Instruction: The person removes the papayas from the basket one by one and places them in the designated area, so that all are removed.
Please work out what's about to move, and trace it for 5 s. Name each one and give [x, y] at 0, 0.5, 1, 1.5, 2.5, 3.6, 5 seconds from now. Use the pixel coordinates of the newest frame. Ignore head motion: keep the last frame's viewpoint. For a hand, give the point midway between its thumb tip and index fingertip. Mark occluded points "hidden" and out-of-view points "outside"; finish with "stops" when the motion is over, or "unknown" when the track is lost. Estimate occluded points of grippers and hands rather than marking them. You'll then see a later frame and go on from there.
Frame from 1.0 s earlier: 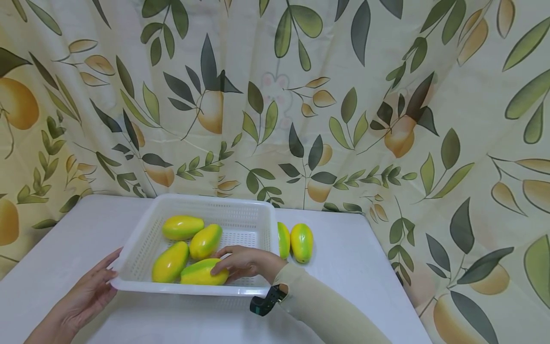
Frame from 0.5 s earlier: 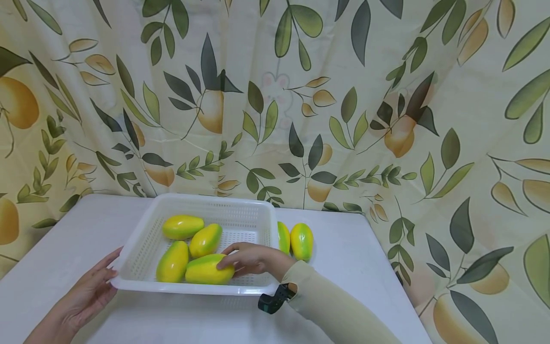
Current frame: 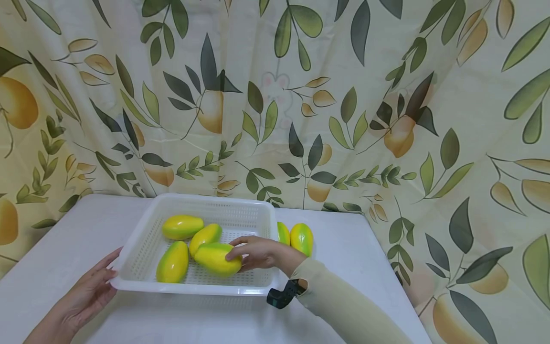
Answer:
yellow-green papaya: [217, 259] [227, 249] [238, 239] [252, 229] [289, 216] [320, 219] [327, 240]
right hand: [237, 251] [245, 245] [255, 236] [269, 227] [303, 216] [332, 220] [340, 242]

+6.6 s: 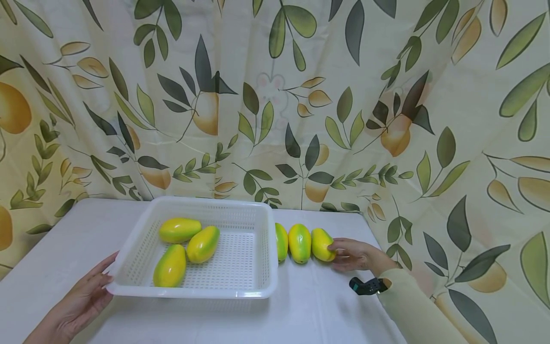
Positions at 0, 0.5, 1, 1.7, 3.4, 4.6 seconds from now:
right hand: [340, 245] [342, 234] [322, 214] [267, 209] [217, 233] [217, 237]

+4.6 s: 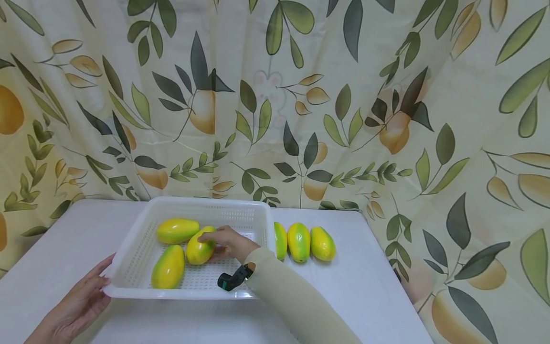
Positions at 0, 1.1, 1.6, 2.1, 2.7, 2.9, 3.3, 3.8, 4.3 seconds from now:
yellow-green papaya: [201, 246] [201, 245] [207, 237] [213, 238] [220, 246] [224, 250] [225, 251] [228, 249] [236, 248]
right hand: [215, 237] [212, 238] [218, 230] [227, 229] [233, 237] [238, 239] [239, 239] [244, 238] [253, 236]

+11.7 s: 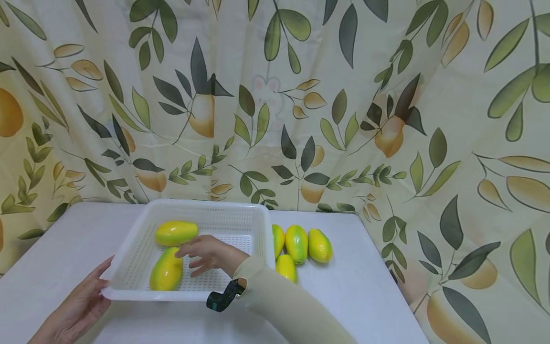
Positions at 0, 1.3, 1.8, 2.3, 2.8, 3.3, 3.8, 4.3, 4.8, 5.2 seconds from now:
yellow-green papaya: [167, 269] [166, 270] [166, 270] [166, 270] [165, 271] [165, 269] [168, 268] [177, 267] [184, 268] [192, 267]
right hand: [189, 251] [181, 263] [177, 264] [176, 265] [174, 264] [176, 261] [178, 260] [188, 258] [197, 257] [206, 256]

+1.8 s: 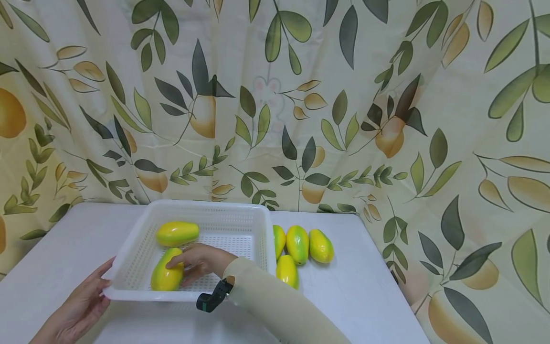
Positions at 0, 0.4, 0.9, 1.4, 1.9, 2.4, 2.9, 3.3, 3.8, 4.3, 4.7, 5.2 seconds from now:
yellow-green papaya: [168, 270] [167, 271] [166, 271] [166, 269] [169, 268] [178, 267] [185, 268] [193, 267] [207, 267] [217, 266] [223, 264] [231, 262]
right hand: [178, 265] [177, 265] [176, 264] [177, 261] [179, 260] [189, 259] [198, 257] [207, 256] [221, 255] [231, 254] [237, 252] [245, 249]

